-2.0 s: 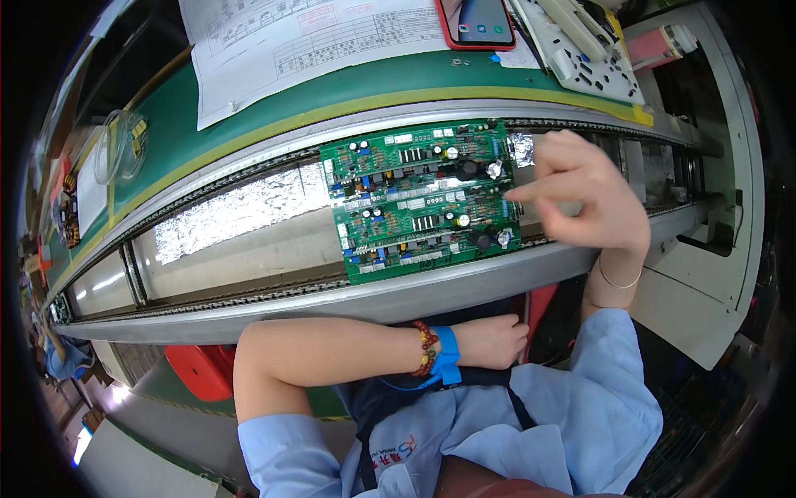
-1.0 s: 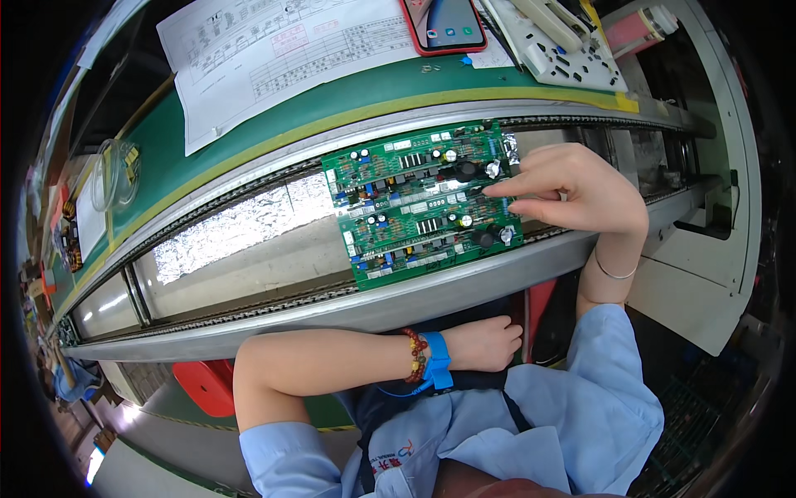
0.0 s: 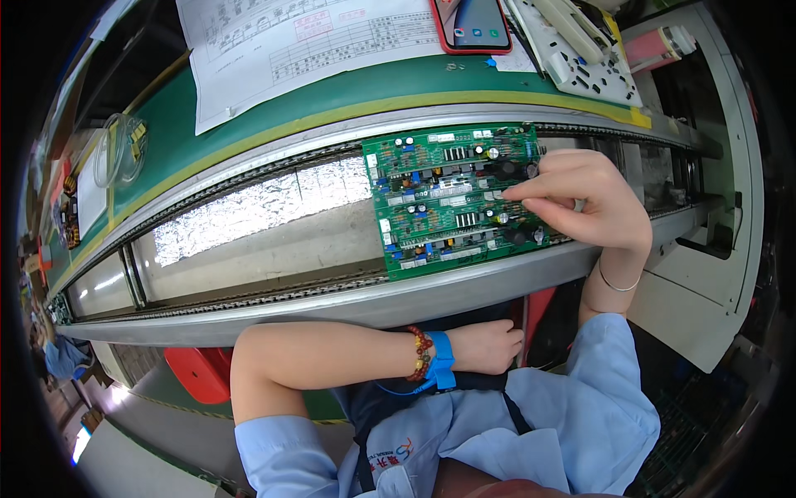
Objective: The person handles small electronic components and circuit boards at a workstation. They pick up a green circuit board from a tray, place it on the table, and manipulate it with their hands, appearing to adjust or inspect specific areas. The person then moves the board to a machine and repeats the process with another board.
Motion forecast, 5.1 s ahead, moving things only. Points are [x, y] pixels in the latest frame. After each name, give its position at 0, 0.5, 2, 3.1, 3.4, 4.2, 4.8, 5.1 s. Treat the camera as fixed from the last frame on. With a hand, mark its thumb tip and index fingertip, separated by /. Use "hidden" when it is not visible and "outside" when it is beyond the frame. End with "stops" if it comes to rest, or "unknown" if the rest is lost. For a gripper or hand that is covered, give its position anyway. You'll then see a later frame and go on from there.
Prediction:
green circuit board: [460, 199] [434, 202] [442, 202] [452, 200] [455, 197] [459, 194] stops
left hand: [491, 359]/[491, 353] [473, 368]/[474, 362] [498, 354]/[496, 349] stops
right hand: [528, 204]/[512, 194] [526, 106]/[545, 112] [525, 138]/[531, 132] [530, 143]/[538, 134] stops

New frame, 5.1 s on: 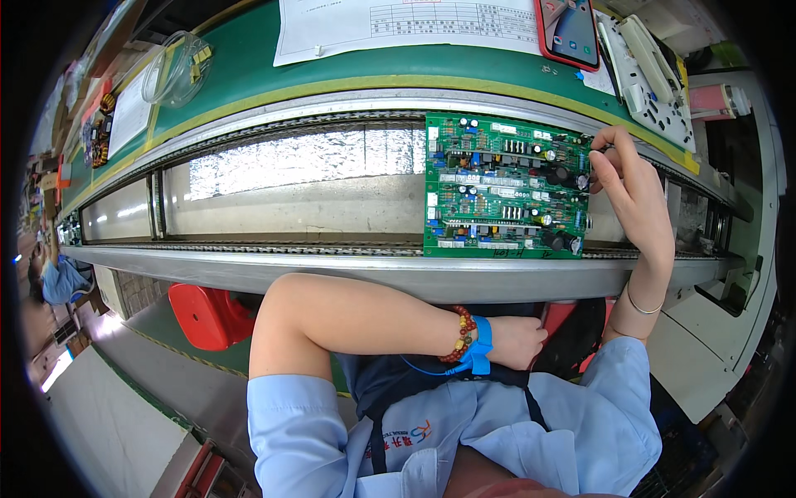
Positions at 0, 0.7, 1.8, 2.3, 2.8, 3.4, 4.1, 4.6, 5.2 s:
green circuit board: [510, 187] [521, 188] [537, 186] [560, 185] [524, 182] [442, 178] [449, 181] [451, 184] [461, 181]
left hand: [516, 352]/[516, 347] [526, 347]/[530, 338] [531, 345]/[534, 338] [521, 345]/[524, 339] [519, 346]/[521, 341] [520, 348]/[523, 342] [520, 352]/[523, 347] [518, 353]/[518, 347] [517, 354]/[516, 348]
right hand: [593, 154]/[597, 151] [512, 171]/[512, 155] [535, 141]/[545, 134] [648, 189]/[639, 183] [620, 181]/[613, 180] [555, 169]/[546, 166] [559, 172]/[554, 171] [561, 170]/[557, 171] [555, 201]/[542, 193]

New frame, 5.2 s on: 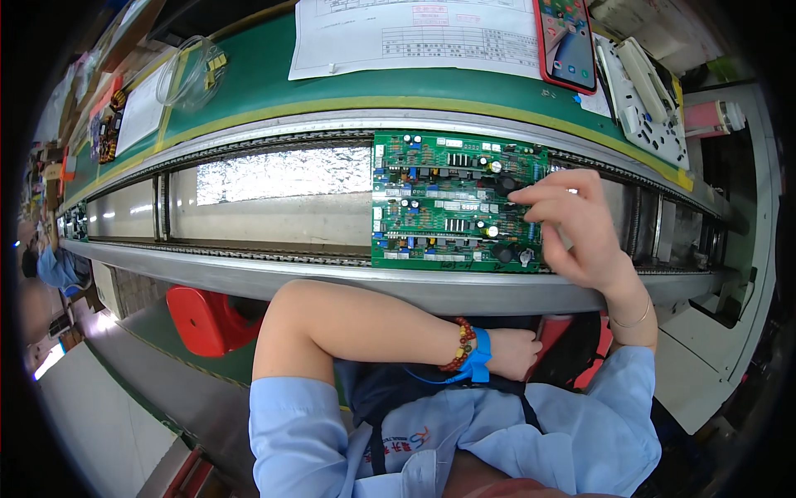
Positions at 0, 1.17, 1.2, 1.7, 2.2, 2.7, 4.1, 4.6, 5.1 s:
green circuit board: [461, 200] [480, 206] [480, 206] [489, 207] [497, 209] [497, 209] [484, 209] [500, 208] [512, 207]
right hand: [550, 220]/[538, 213] [613, 171]/[604, 162] [613, 170]/[605, 163] [579, 210]/[566, 203] [588, 194]/[577, 187] [600, 193]/[594, 192] [581, 180]/[581, 195] [578, 180]/[566, 173] [588, 175]/[573, 161]

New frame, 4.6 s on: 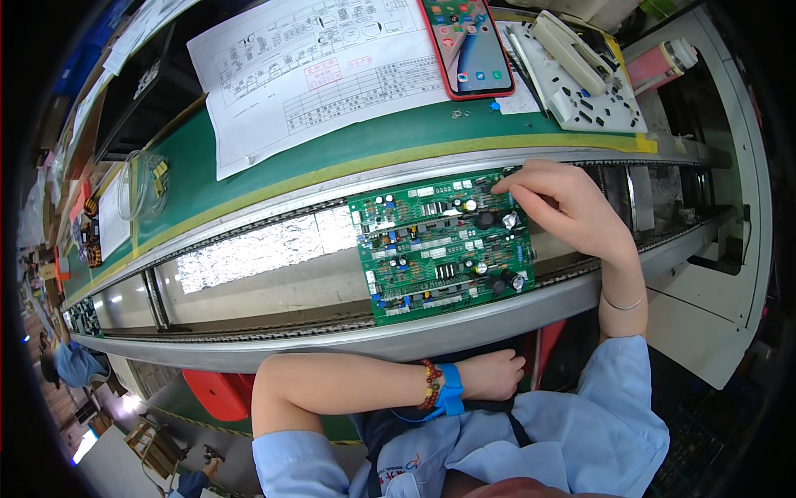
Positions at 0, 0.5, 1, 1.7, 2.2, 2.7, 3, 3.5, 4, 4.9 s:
green circuit board: [444, 245] [453, 244] [463, 244] [473, 243] [482, 244] [489, 243] [499, 243] stops
right hand: [519, 193]/[506, 188] [528, 185]/[510, 173] [531, 188]/[514, 175] [557, 173]/[555, 171] [534, 214]/[507, 207] [534, 216]/[512, 205] [568, 183]/[563, 164] [570, 175]/[584, 167] [569, 176]/[578, 170] [592, 167]/[601, 160]

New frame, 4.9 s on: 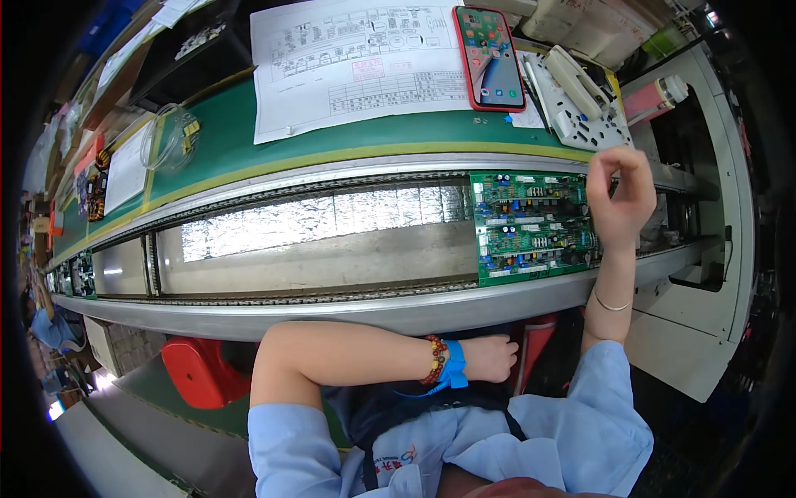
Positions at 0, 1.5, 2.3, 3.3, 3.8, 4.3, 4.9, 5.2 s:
green circuit board: [537, 228] [633, 217] [664, 214] [689, 209] hidden hidden hidden hidden
left hand: [491, 369]/[492, 364] [481, 365]/[483, 362] [477, 367]/[481, 363] [482, 372]/[484, 368] [493, 369]/[493, 364] [534, 301]/[546, 295] [454, 170]/[456, 155] [455, 166]/[455, 152]
right hand: [584, 169]/[591, 162] [566, 236]/[579, 226] [613, 224]/[626, 218] [659, 218]/[671, 205] [661, 174]/[666, 156] [464, 153]/[447, 126] [458, 165]/[453, 147] [459, 165]/[451, 138]

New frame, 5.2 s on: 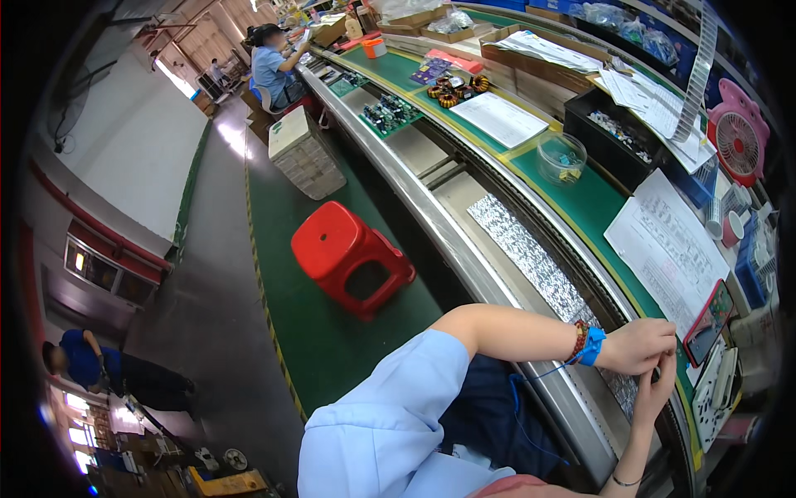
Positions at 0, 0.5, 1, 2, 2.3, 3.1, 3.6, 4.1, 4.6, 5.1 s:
green circuit board: [391, 115] [391, 115] [391, 115] [391, 115] [391, 115] [391, 115] [401, 126] [403, 128] [409, 130] [433, 151]
left hand: [655, 359]/[664, 353] [654, 361]/[662, 354] [648, 366]/[658, 358] [645, 367]/[653, 358] [599, 263]/[620, 263] [377, 146]/[372, 137] [378, 143]/[373, 131] [366, 139]/[365, 127] [368, 137]/[370, 128] [388, 153]/[387, 149]
right hand: [649, 362]/[659, 345] [645, 362]/[658, 346] [641, 366]/[652, 356] [640, 365]/[647, 367] [645, 362]/[647, 366] [648, 363]/[649, 364] [647, 368]/[648, 366] [642, 366]/[644, 366] [697, 375]/[699, 372] [685, 420]/[692, 412]

